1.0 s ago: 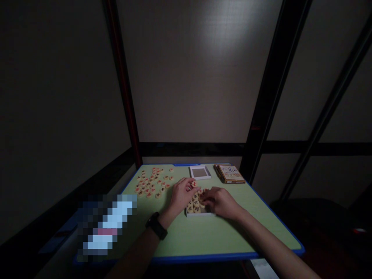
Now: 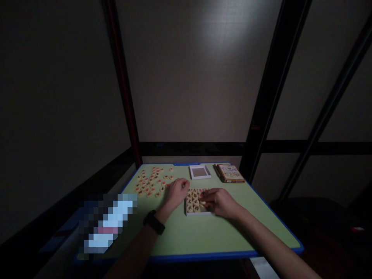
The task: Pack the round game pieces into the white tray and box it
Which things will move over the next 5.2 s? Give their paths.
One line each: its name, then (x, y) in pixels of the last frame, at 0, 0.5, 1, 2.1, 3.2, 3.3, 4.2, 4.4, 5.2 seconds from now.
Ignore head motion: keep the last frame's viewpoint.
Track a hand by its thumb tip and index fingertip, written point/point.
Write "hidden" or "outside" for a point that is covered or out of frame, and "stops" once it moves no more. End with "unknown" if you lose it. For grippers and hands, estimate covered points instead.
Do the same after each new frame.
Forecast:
left hand: (186, 182)/(189, 186) (187, 185)/(191, 187) (188, 186)/(191, 187) (187, 186)/(190, 187) (176, 185)/(175, 190) (184, 191)/(180, 190) (181, 189)/(183, 187) (181, 191)/(183, 190) (173, 189)/(176, 187)
right hand: (206, 204)/(199, 204) (202, 206)/(200, 205) (205, 205)/(199, 202) (204, 201)/(200, 198) (184, 183)/(179, 186) (184, 181)/(178, 184) (162, 169)/(157, 171) (159, 172)/(155, 174) (158, 171)/(157, 173)

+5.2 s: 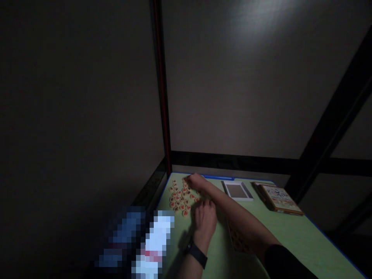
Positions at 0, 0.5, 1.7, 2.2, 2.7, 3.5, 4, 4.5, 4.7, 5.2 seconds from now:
round wooden game piece: hidden hidden (229, 206) (257, 221) (263, 215) (218, 202) hidden hidden hidden (252, 216)
left hand: (208, 209)/(211, 205) (212, 208)/(214, 206) (170, 205)/(173, 205) (168, 201)/(169, 207) (200, 213)/(204, 215) (192, 228)/(192, 229) (184, 227)/(188, 219) (192, 211)/(197, 209) (198, 204)/(200, 203) (199, 204)/(200, 203)
right hand: (190, 184)/(188, 185) (194, 190)/(189, 191) (229, 212)/(222, 206) (255, 230)/(253, 226) (261, 221)/(259, 216) (219, 207)/(216, 207) (208, 202)/(204, 204) (204, 209)/(201, 207) (210, 206)/(204, 203) (258, 223)/(250, 220)

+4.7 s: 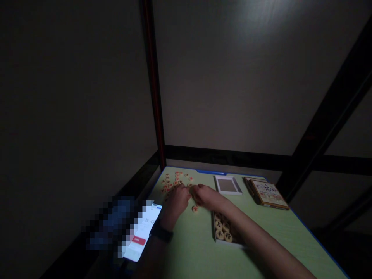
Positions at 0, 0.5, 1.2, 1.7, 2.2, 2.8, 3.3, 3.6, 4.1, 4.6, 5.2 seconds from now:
round wooden game piece: hidden (238, 208) (240, 225) hidden hidden hidden hidden hidden hidden hidden hidden
left hand: (187, 195)/(189, 195) (188, 196)/(190, 195) (219, 199)/(219, 196) (219, 202)/(219, 197) (220, 204)/(221, 199) (223, 205)/(224, 201) (232, 214)/(229, 205) (223, 207)/(224, 201) (222, 209)/(225, 203) (222, 209)/(225, 204) (218, 199)/(220, 198)
right hand: (198, 197)/(193, 195) (243, 215)/(235, 211) (245, 233)/(238, 228) (242, 232)/(235, 220) (240, 227)/(235, 221) (238, 221)/(230, 214) (237, 218)/(231, 213) (243, 227)/(237, 226) (240, 227)/(232, 224) (241, 234)/(231, 226) (240, 201)/(235, 201)

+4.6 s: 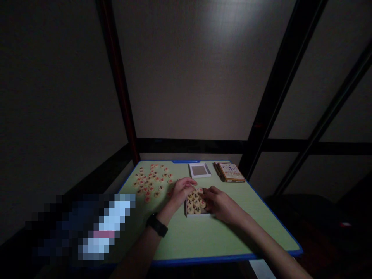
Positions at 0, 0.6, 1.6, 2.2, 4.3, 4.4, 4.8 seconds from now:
left hand: (193, 189)/(196, 185) (190, 182)/(192, 181) (160, 180)/(163, 183) (193, 183)/(198, 179) (175, 178)/(178, 176) (170, 176)/(172, 174) (170, 185)/(173, 181)
right hand: (209, 207)/(201, 202) (208, 180)/(204, 181) (207, 187)/(202, 186) (203, 182)/(199, 181) (208, 206)/(204, 207) unknown

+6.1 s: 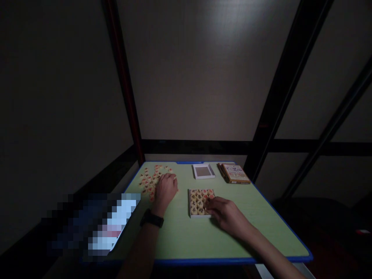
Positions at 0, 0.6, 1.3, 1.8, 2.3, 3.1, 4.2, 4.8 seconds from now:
round wooden game piece: hidden hidden hidden hidden (199, 191) (216, 208) stops
round wooden game piece: hidden hidden hidden hidden hidden (196, 182) (214, 201) hidden
left hand: (174, 178)/(176, 177) (165, 175)/(169, 173) (140, 182)/(146, 182) (148, 189)/(154, 189) (149, 187)/(153, 190) (197, 183)/(198, 182) (210, 200)/(207, 196) (202, 190)/(200, 197)
right hand: (210, 210)/(206, 213) (197, 194)/(195, 199) (174, 193)/(173, 192) (174, 191)/(173, 190) (197, 200)/(196, 194) (215, 218)/(214, 210) (213, 200)/(212, 200) (216, 208)/(215, 213)

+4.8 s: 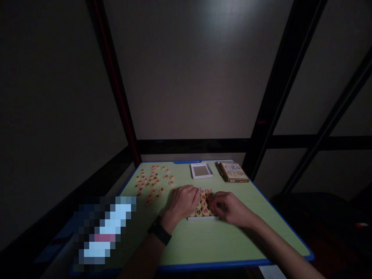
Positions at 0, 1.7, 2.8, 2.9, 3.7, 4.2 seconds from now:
printed cardboard box lid: (234, 170) (233, 171) (201, 192) (201, 194) (206, 205) (207, 205)
left hand: (199, 191)/(197, 198) (187, 180)/(190, 188) (186, 179)/(192, 189) (188, 179)/(192, 190) (204, 196)/(204, 190) (205, 200)/(203, 189)
right hand: (214, 209)/(212, 214) (227, 179)/(230, 168) (203, 200)/(200, 191) (204, 204)/(201, 195) (215, 201)/(212, 195) (208, 198)/(209, 193)

